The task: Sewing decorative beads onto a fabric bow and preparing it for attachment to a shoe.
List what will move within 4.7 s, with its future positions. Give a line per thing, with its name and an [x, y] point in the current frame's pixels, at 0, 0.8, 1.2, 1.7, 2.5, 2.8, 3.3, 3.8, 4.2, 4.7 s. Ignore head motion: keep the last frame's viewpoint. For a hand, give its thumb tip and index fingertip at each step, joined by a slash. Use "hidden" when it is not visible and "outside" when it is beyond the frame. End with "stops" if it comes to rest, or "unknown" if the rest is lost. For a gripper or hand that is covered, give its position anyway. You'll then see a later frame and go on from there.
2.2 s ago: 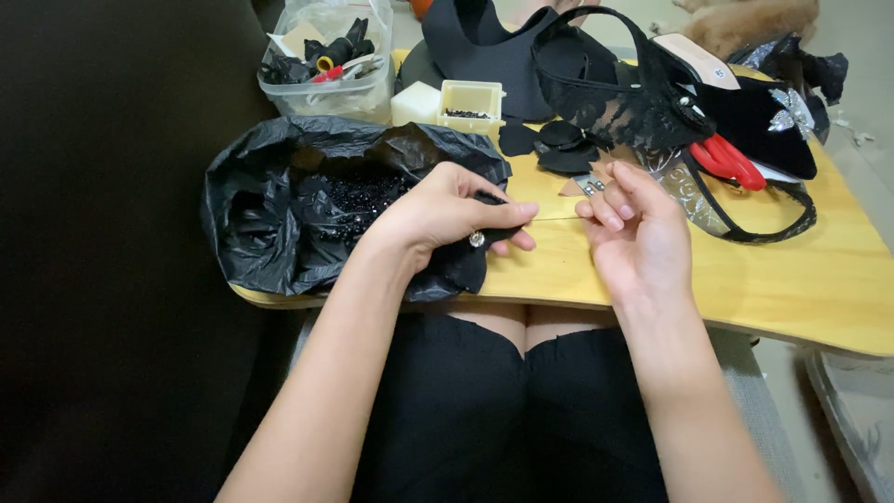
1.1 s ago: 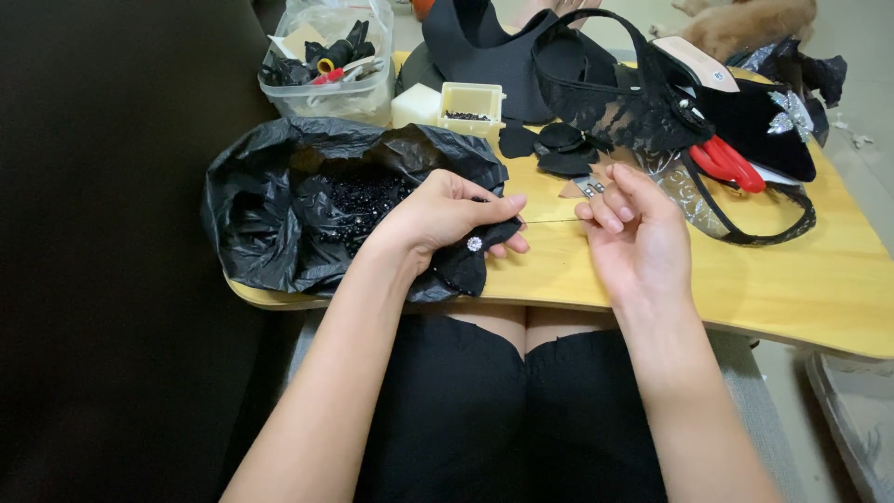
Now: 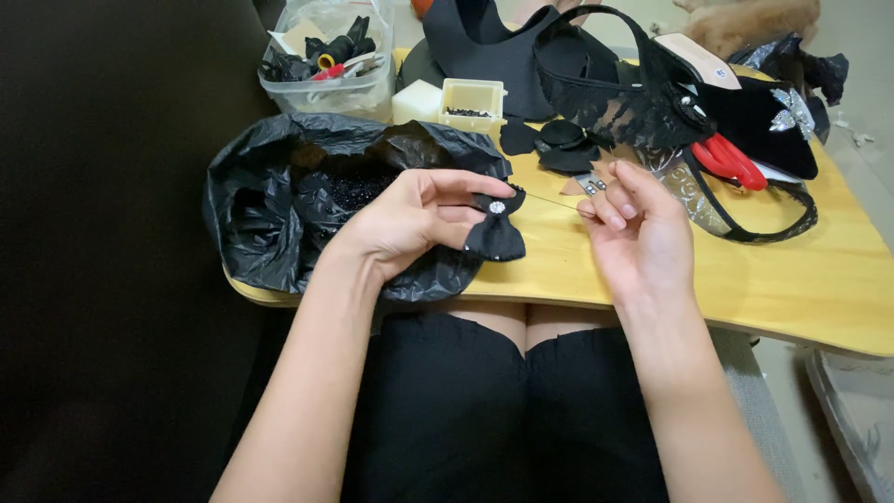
black fabric bow with rhinestone: [496, 224] [488, 179] [483, 149] [473, 155] [476, 160] [477, 158] [478, 160] [481, 164] [466, 173] [467, 179]
sewing needle with black thread: [610, 163] [612, 162] [606, 160] [587, 163] [593, 161] stops
left hand: [484, 244]/[501, 188] [512, 204]/[503, 175] [496, 164]/[489, 177] [484, 174]/[471, 185] [487, 174]/[479, 184] [484, 176]/[482, 186] [483, 178]/[485, 185] [504, 200]/[484, 186] [507, 204]/[495, 166] [501, 191]/[516, 170]
right hand: [621, 165]/[619, 165] [622, 162]/[619, 163] [618, 163]/[612, 163] [592, 170]/[588, 170] [599, 167]/[596, 168] [599, 169]/[593, 169] [596, 172]/[592, 172] [598, 168]/[595, 170] stops

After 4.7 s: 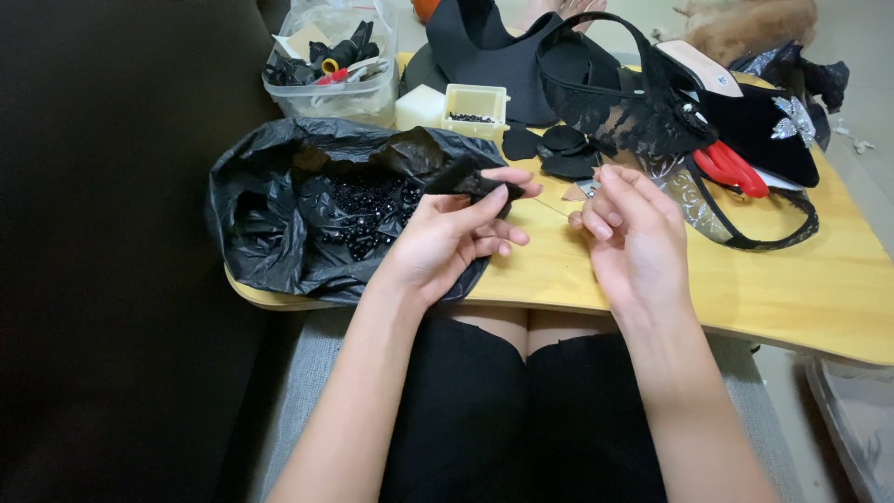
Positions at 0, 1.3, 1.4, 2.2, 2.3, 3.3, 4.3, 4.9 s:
black fabric bow with rhinestone: [472, 182] [494, 240] [494, 240] [494, 236] [494, 236] [498, 243] [504, 243] [536, 219]
sewing needle with black thread: [601, 163] [627, 166] [628, 166] [628, 165] [632, 164] [531, 196] [528, 202] [582, 177]
left hand: [506, 194]/[521, 173] [518, 220]/[509, 177] [516, 221]/[508, 177] [516, 218]/[496, 180] [517, 219]/[495, 180] [524, 226]/[499, 180] [519, 191]/[516, 189] [511, 211]/[533, 140]
right hand: [607, 170]/[601, 171] [636, 165]/[630, 169] [636, 165]/[629, 170] [638, 162]/[631, 166] [640, 160]/[634, 165] [532, 199]/[534, 193] [527, 209]/[536, 201] [577, 184]/[574, 186]

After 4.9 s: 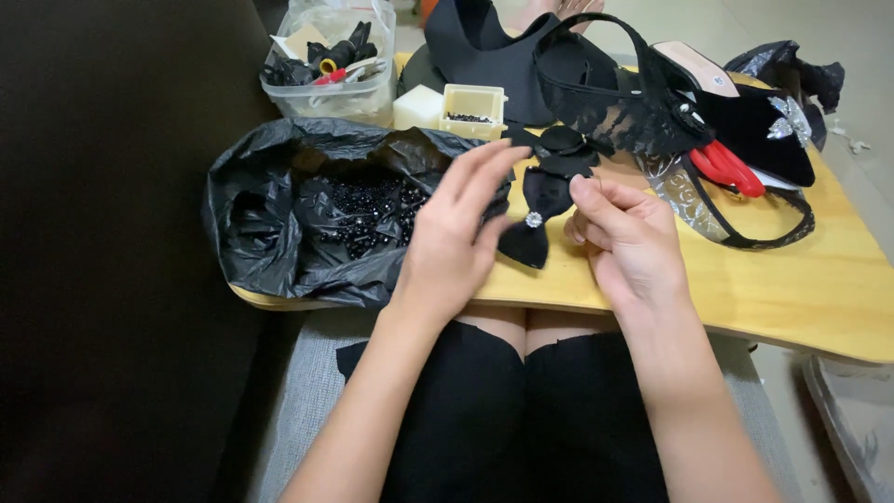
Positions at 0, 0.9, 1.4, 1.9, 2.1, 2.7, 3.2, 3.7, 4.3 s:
black fabric bow with rhinestone: [535, 219] [479, 154] [488, 157] [438, 167] [444, 180] [468, 190] [480, 191] [439, 182] [429, 185]
sewing needle with black thread: [580, 177] [572, 178] [577, 186] [588, 182] [586, 182] [596, 171] [605, 172] [553, 180] [496, 219]
left hand: [510, 212]/[532, 141] [487, 173]/[480, 170] [486, 191]/[467, 164] [466, 189]/[455, 194] [476, 195]/[471, 200] [494, 201]/[498, 199] [507, 205]/[517, 195] [473, 185]/[463, 185] [462, 183]/[457, 198]
right hand: [575, 185]/[572, 187] [575, 181]/[563, 174] [593, 181]/[573, 187] [593, 186]/[584, 177] [589, 185]/[583, 175] [598, 182]/[588, 175] [607, 179]/[596, 169] [557, 189]/[558, 177] [504, 230]/[504, 220]

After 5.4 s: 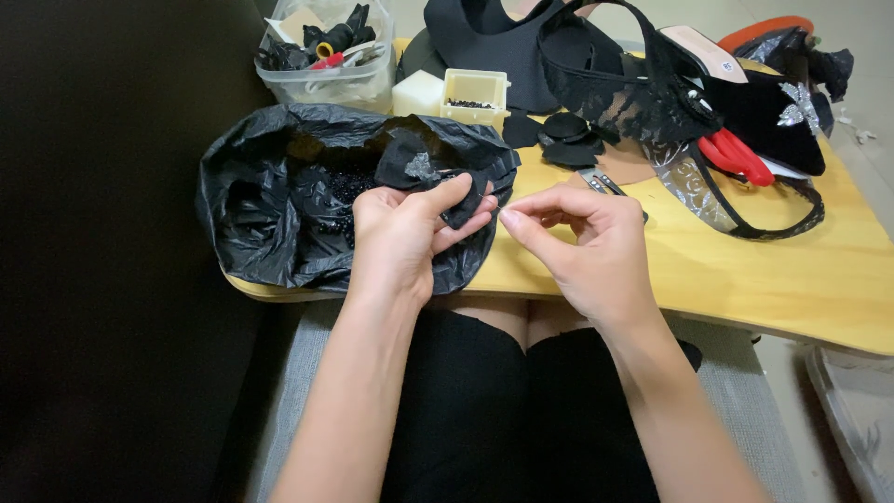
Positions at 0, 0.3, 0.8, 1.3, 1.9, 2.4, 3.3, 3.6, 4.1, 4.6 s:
black fabric bow with rhinestone: [430, 173] [433, 174] [441, 174] [464, 173] [473, 172] [459, 191] [448, 184] [447, 184] [445, 190] [439, 192]
sewing needle with black thread: [497, 208] [497, 207] [497, 204] [507, 197] [500, 197] [509, 185] [510, 194] [524, 199] [593, 164] [628, 166]
left hand: [466, 170]/[456, 188] [467, 171]/[452, 188] [468, 194]/[452, 193] [503, 201]/[486, 192] [508, 215]/[504, 197] [501, 198]/[483, 189] [500, 184]/[502, 168] [498, 186]/[500, 172] [495, 198]/[499, 187] [487, 184]/[484, 170]
right hand: [504, 219]/[506, 207] [503, 220]/[507, 208] [506, 215]/[508, 205] [509, 207]/[507, 166] [510, 209]/[510, 197] [514, 195]/[518, 185] [519, 210]/[531, 180] [528, 204]/[525, 172] [603, 168]/[591, 160] [640, 156]/[635, 152]

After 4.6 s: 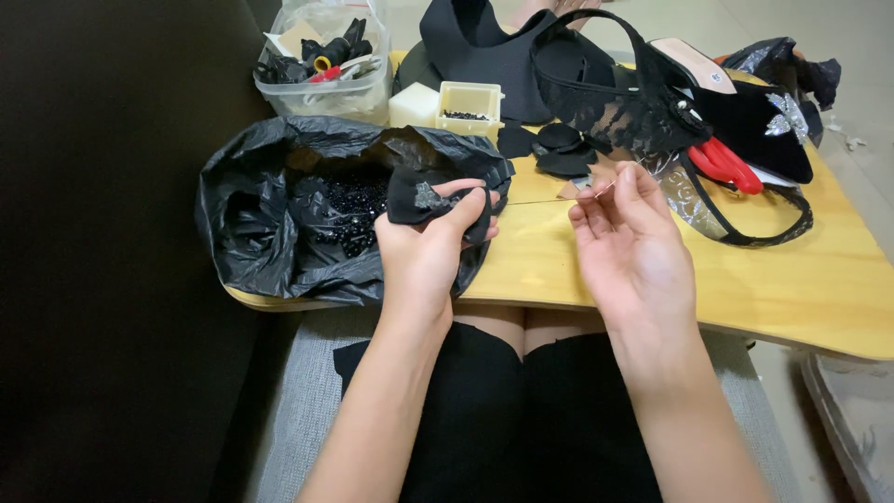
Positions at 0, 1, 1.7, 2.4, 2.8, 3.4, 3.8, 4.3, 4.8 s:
black fabric bow with rhinestone: [437, 201] [430, 195] [433, 194] [433, 193] [433, 193] [441, 201] [443, 198] [442, 195] [459, 196]
sewing needle with black thread: [622, 175] [495, 218] [498, 216] [499, 216] [499, 216] [502, 211] [502, 216] [501, 213] [503, 206]
left hand: [484, 194]/[481, 180] [479, 186]/[477, 176] [485, 187]/[481, 178] [485, 190]/[481, 179] [484, 192]/[479, 182] [488, 196]/[489, 189] [497, 199]/[489, 185] [497, 201]/[495, 183] [499, 217]/[497, 202]
right hand: [632, 165]/[628, 162] [499, 227]/[495, 216] [506, 223]/[499, 216] [507, 222]/[500, 215] [505, 222]/[498, 215] [502, 214]/[503, 205] [498, 223]/[519, 203] [501, 222]/[519, 208] [501, 213]/[507, 202]

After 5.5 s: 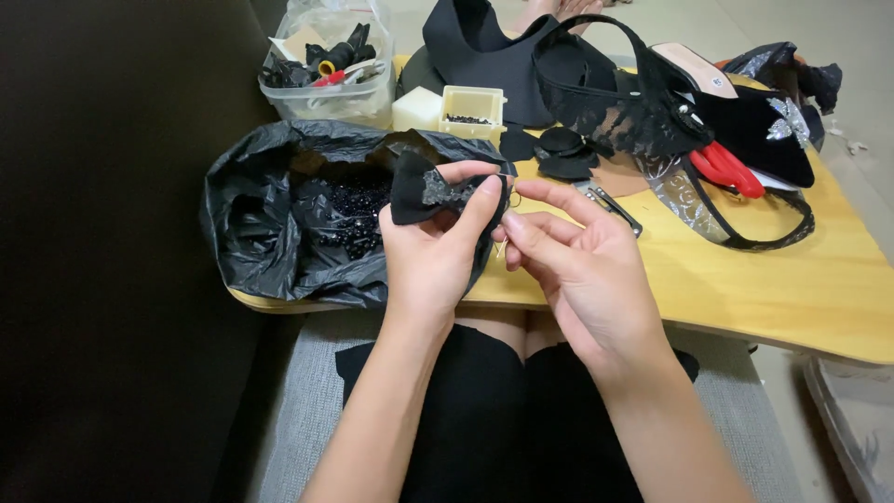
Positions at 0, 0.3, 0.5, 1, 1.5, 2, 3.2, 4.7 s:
black fabric bow with rhinestone: [444, 191] [451, 195] [451, 196] [455, 200] [419, 198] [404, 196] [484, 218] [471, 205]
sewing needle with black thread: [507, 207] [508, 211] [512, 208] [532, 222] [599, 176] [602, 177] [596, 172] hidden
metal thread snips: [612, 208] [612, 208] [612, 208] [612, 208] [612, 208] [612, 208] [612, 208] [577, 172]
left hand: [494, 189]/[496, 174] [500, 194]/[502, 175] [502, 195]/[504, 177] [505, 204]/[507, 190] [465, 189]/[470, 177] [447, 181]/[450, 168] [512, 211]/[512, 213] [482, 187]/[488, 186]
right hand: [517, 225]/[515, 186] [517, 225]/[510, 190] [524, 224]/[514, 191] [542, 208]/[528, 197] [611, 183]/[601, 175] [615, 183]/[611, 180] [610, 170]/[612, 172] [605, 154]/[585, 159]

